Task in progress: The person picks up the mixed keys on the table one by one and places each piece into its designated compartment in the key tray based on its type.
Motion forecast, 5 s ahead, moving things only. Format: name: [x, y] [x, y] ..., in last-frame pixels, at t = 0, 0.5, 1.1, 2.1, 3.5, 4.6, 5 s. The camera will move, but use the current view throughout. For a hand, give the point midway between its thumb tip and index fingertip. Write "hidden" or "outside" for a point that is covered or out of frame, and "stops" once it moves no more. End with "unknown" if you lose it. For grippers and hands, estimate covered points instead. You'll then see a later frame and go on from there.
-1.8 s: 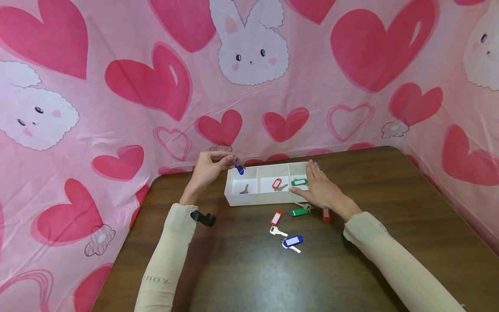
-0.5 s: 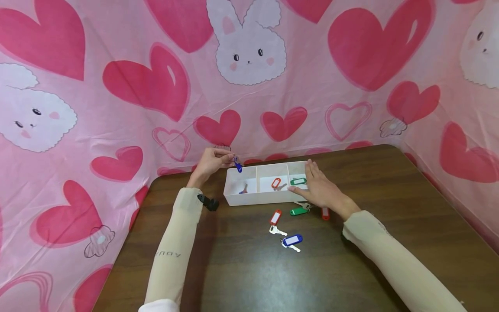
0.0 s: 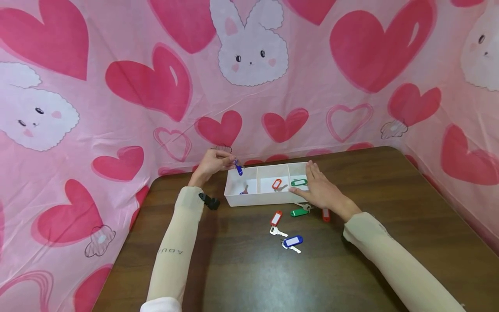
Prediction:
key with blue tag: [239, 169] [240, 170] [240, 174] [246, 183] stops
left hand: [234, 158] [235, 160] [236, 164] [241, 162] [267, 191] [281, 228] [284, 240]

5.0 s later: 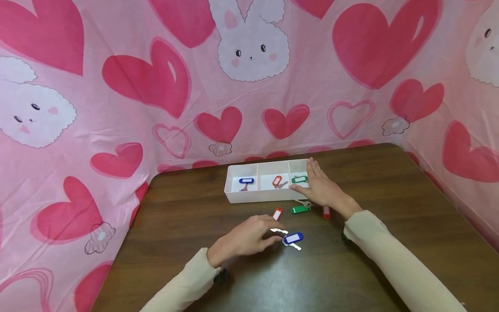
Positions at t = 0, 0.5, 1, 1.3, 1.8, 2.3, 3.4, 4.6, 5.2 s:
key with blue tag: [293, 239] [293, 239] [294, 240] [295, 240] [296, 241] [296, 241] [294, 241] [282, 228] [275, 218]
left hand: [284, 238] [286, 246] [286, 250] [286, 249] [284, 245] [285, 244] [282, 240] [283, 226] [275, 213]

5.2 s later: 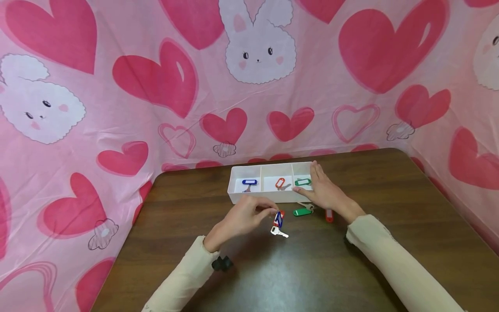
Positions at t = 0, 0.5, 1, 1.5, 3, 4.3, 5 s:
key with blue tag: [278, 219] [270, 203] [260, 191] [254, 184] [249, 170] [246, 169] [242, 170]
left hand: [278, 215] [269, 200] [257, 185] [251, 178] [245, 163] [242, 161] [237, 162]

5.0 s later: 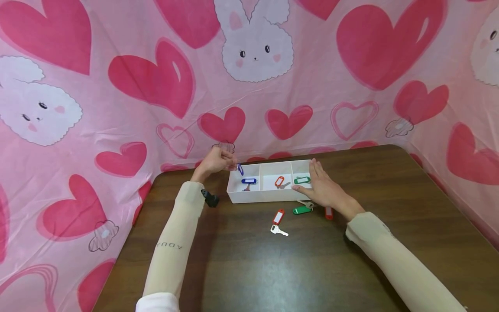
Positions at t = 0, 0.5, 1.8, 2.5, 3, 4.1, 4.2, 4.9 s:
key with blue tag: [240, 169] [243, 169] [249, 178] stops
left hand: [235, 162] [238, 162] [240, 165] [249, 174] [256, 183] [268, 208] [269, 211] [277, 223]

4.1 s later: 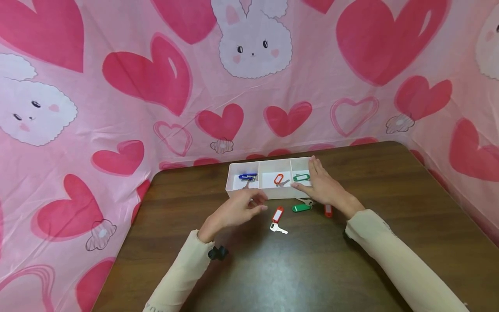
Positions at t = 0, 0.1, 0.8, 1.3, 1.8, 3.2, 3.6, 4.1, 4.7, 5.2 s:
key with red tag: [278, 220] [278, 220] [278, 220] [278, 219] [278, 219] [280, 223] [280, 222] [277, 223] [276, 215] [275, 209]
left hand: [267, 207] [268, 209] [276, 222] [276, 228] [276, 229] [279, 230] [280, 229] [279, 222] [277, 214] [275, 205]

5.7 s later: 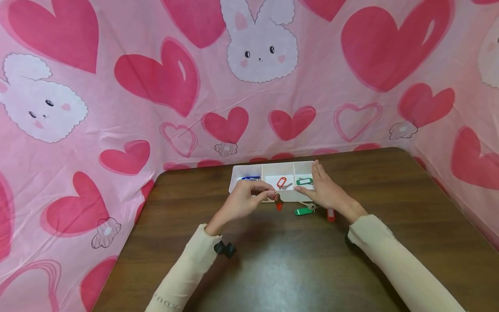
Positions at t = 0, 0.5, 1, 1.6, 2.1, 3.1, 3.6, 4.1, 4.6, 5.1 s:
key with red tag: [278, 203] [276, 191] [275, 178] [272, 170] [274, 165] [274, 167] [275, 168] [278, 169] [279, 181] [279, 181]
left hand: [276, 197] [273, 184] [272, 172] [270, 163] [271, 157] [273, 157] [274, 159] [276, 160] [274, 158] [267, 161]

